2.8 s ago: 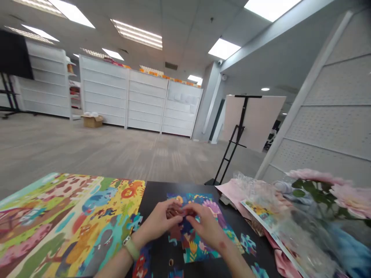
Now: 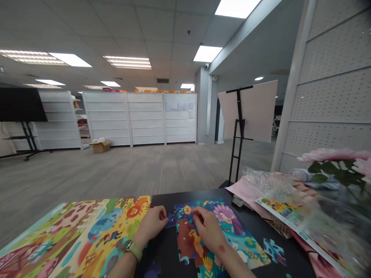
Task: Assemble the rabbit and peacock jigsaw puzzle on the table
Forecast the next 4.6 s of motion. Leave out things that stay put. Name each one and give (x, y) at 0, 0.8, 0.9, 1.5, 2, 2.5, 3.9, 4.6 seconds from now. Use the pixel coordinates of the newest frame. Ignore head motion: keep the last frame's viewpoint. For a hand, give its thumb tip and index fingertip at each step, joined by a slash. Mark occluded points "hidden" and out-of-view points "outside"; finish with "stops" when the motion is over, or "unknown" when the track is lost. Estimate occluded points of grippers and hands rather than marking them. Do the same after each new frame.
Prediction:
dark blue puzzle piece: (170, 220) (171, 240) (171, 231) (170, 234) (172, 233) (172, 234) (172, 253) (170, 235)
left hand: (166, 219)/(165, 220) (168, 242)/(174, 229) (165, 238)/(172, 227) (167, 246)/(177, 228) (168, 242)/(177, 237) (168, 242)/(177, 240) (169, 266)/(177, 255) (167, 242)/(174, 230)
right hand: (196, 215)/(189, 216) (196, 214)/(190, 216) (196, 215)/(189, 217) (194, 216)/(189, 218) (194, 216)/(188, 219) (194, 216)/(188, 219) (195, 217)/(188, 219) (230, 196)/(224, 191)

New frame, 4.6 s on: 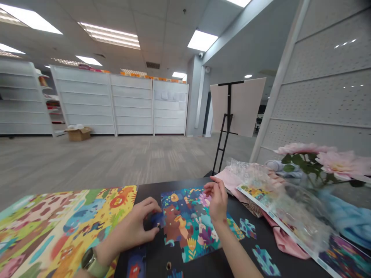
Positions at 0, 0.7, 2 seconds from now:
dark blue puzzle piece: (157, 222) (142, 213) (137, 213)
left hand: (153, 228)/(160, 217) (144, 216)/(149, 210) (136, 209)/(138, 207)
right hand: (216, 184)/(210, 180) outside/(293, 262) (255, 232)/(252, 227)

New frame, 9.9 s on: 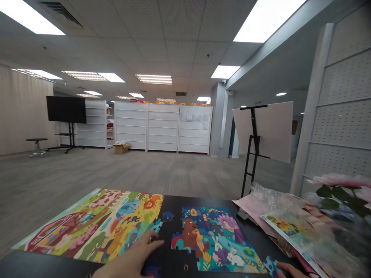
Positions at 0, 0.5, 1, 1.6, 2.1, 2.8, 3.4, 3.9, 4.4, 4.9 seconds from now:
teal puzzle piece with dark leaf spots: (271, 266) (271, 266) (271, 266) (271, 266) (271, 266) (271, 266) (268, 265) (273, 266) (268, 264) outside
puzzle reference picture sheet: (301, 243) (301, 243) (301, 243) (305, 250) (302, 233) (351, 277) (330, 267) stops
clear plastic bag: (275, 203) (275, 203) (275, 203) (272, 203) (276, 195) (276, 200) stops
pale pink sheet: (249, 205) (249, 205) (249, 205) (250, 203) (252, 197) (249, 205) stops
left hand: (154, 277)/(165, 243) (169, 223)/(175, 213) (171, 226)/(176, 219) (170, 226)/(175, 219) (169, 220)/(172, 217) (170, 217)/(170, 217) (166, 212)/(168, 214) (163, 213)/(165, 212) (166, 215)/(168, 214) (169, 220)/(172, 220)

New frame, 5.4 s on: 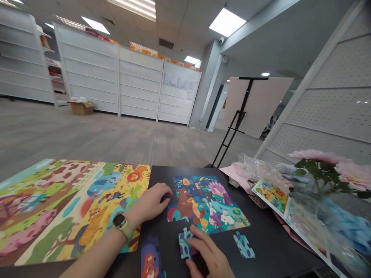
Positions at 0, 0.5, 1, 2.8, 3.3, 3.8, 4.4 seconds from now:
teal puzzle piece with dark leaf spots: (185, 243) (173, 230) (174, 230) hidden (183, 241) (183, 242) (186, 229)
left hand: (168, 199)/(172, 198) (171, 205)/(175, 202) (171, 213)/(176, 207) stops
right hand: (195, 258)/(185, 242) (175, 243)/(170, 233) (180, 249)/(174, 242) unknown

